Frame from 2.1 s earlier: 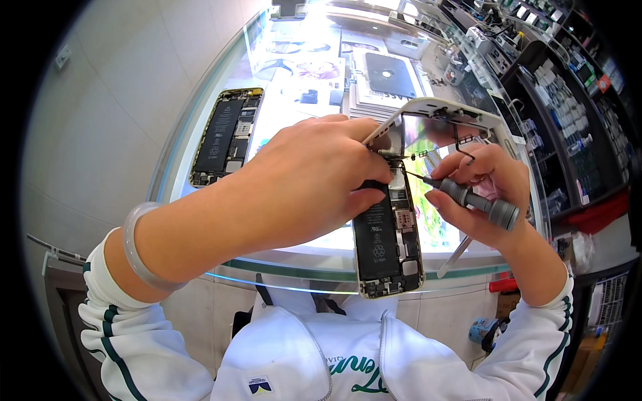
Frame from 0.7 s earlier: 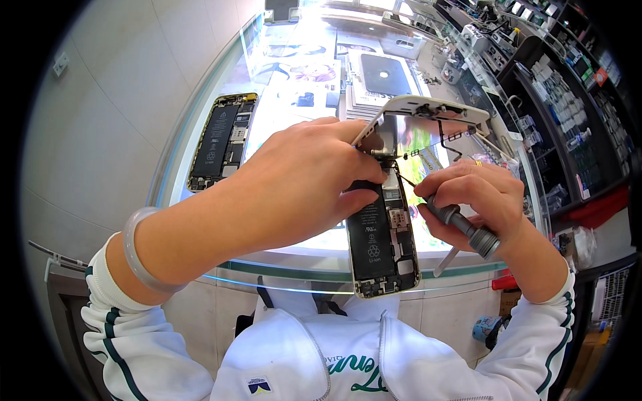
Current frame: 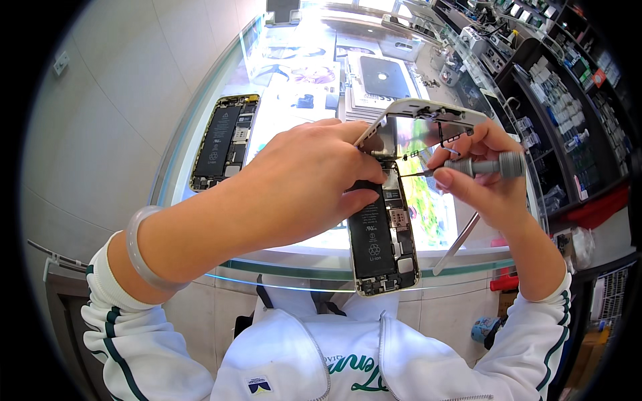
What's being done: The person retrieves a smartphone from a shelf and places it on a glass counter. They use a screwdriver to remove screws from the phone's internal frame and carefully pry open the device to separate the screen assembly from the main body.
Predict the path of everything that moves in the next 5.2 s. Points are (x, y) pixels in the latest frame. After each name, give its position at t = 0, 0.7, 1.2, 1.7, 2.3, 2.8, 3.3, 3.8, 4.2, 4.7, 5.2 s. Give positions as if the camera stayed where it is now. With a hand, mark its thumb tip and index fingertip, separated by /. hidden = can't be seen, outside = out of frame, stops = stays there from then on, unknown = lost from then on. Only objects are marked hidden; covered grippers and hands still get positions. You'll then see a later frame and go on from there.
gray precision screwdriver: (471, 167) (461, 171) (464, 172) (465, 171) (459, 164) (445, 146) (448, 144) (446, 146) (447, 150) stops
right hand: (435, 175)/(452, 157) (433, 171)/(434, 157) (433, 175)/(439, 159) (424, 189)/(475, 142) (416, 182)/(465, 132) (412, 167)/(442, 101) (424, 157)/(451, 104) (431, 159)/(447, 113) (414, 170)/(446, 112) (430, 155)/(453, 114) (426, 160)/(449, 118)

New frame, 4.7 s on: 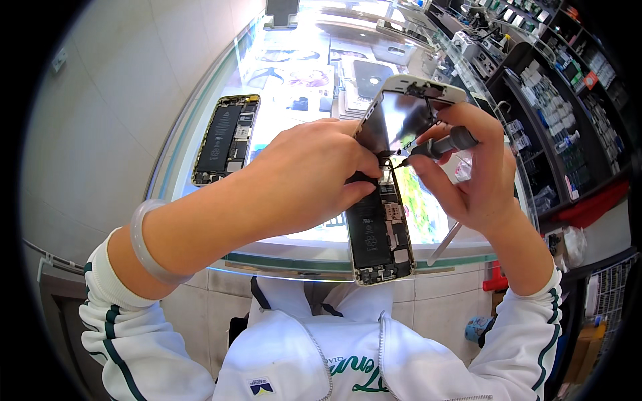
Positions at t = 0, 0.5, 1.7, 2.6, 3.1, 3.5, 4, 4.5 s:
gray precision screwdriver: (438, 146) (439, 148) (463, 135) (440, 143) stops
right hand: (421, 152)/(441, 113) (416, 157)/(438, 116) (459, 133)/(485, 97) (431, 145)/(456, 112) (431, 145)/(456, 112) (430, 146)/(456, 113) (430, 152)/(459, 117) (426, 157)/(455, 118)

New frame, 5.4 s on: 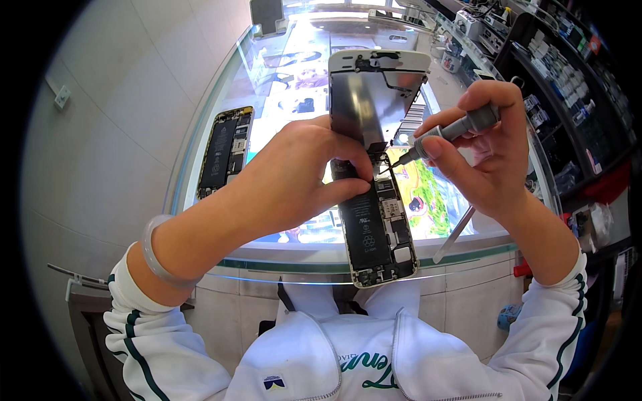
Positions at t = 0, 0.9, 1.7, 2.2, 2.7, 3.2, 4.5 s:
right hand: (429, 143)/(460, 97) (424, 154)/(451, 108) (410, 161)/(450, 105) (406, 158)/(446, 103) (404, 157)/(445, 101) (417, 132)/(458, 107) (412, 134)/(453, 115)

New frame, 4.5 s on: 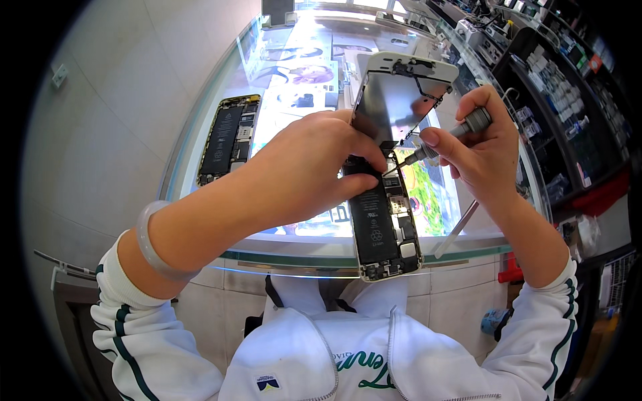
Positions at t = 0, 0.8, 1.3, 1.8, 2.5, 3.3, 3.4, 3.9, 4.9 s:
gray precision screwdriver: (444, 139) (433, 144) (419, 135) (427, 140) (425, 141) (425, 144) (420, 143) (497, 104) (467, 76)
opened smartphone with white screen assembly: (384, 181) (384, 181) (382, 182) (386, 185) (386, 185) (386, 184) (385, 184) (383, 182) (372, 177)
left hand: (363, 184)/(374, 168) (363, 183)/(374, 167) (360, 184)/(371, 167) (366, 183)/(375, 168) (365, 182)/(376, 168) (361, 184)/(374, 166) (362, 185)/(374, 165) (362, 184)/(373, 169) (349, 200)/(389, 156)
right hand: (420, 134)/(459, 119) (402, 158)/(432, 127) (400, 163)/(422, 119) (393, 157)/(420, 108) (386, 173)/(419, 115) (406, 159)/(419, 117) (406, 159)/(416, 118) (480, 104)/(503, 47) (464, 71)/(472, 64)

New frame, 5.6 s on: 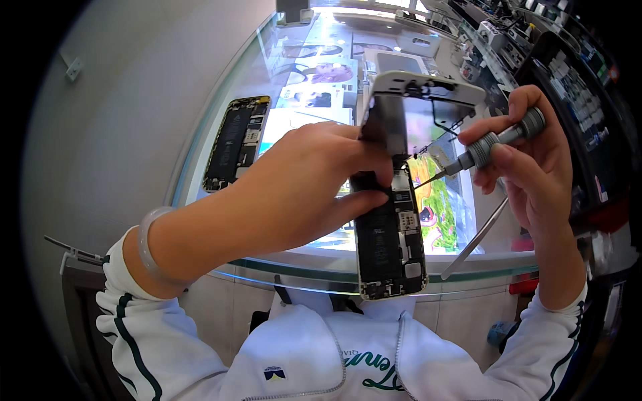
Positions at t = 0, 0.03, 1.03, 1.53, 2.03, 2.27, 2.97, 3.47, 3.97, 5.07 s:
gray precision screwdriver: (485, 149) (481, 149) (469, 160) (462, 175) (460, 176) (460, 176) (463, 175) (460, 175) (472, 167) (465, 160)
left hand: (369, 202)/(374, 185) (368, 204)/(373, 187) (362, 202)/(370, 194) (366, 206)/(373, 195) (364, 207)/(371, 195) (365, 209)/(369, 196) (365, 209)/(371, 197) (363, 207)/(370, 194) (365, 208)/(370, 192) (364, 204)/(390, 180)
right hand: (496, 142)/(509, 100) (491, 145)/(507, 104) (472, 167)/(498, 125) (458, 190)/(488, 145) (453, 192)/(484, 147) (455, 191)/(486, 146) (457, 190)/(488, 145) (453, 190)/(485, 144) (467, 181)/(500, 135) (441, 182)/(486, 109)

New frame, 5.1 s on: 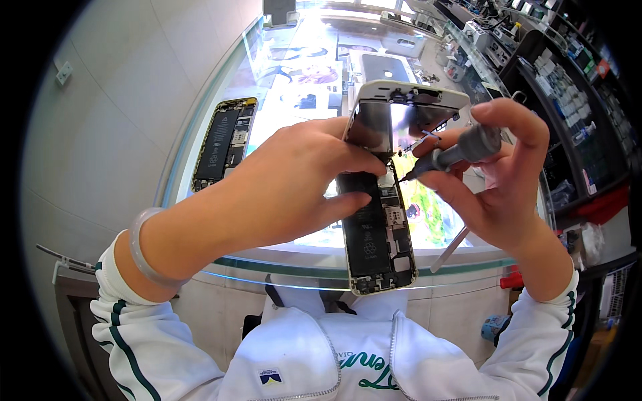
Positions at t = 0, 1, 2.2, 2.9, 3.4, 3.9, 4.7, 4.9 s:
gray precision screwdriver: (451, 156) (447, 140) (448, 146) (440, 137) (442, 136) (457, 140) (447, 139) (446, 137)
left hand: (352, 203)/(377, 178) (330, 159)/(367, 160) (326, 161)/(368, 162) (329, 160)/(359, 160) (330, 160)/(358, 160) (325, 159)/(367, 162) stops
right hand: (428, 178)/(472, 106) (431, 159)/(467, 91) (419, 175)/(469, 90) (420, 157)/(453, 87) (416, 157)/(457, 80) (428, 162)/(488, 82) (420, 165)/(470, 81) (417, 168)/(462, 77)

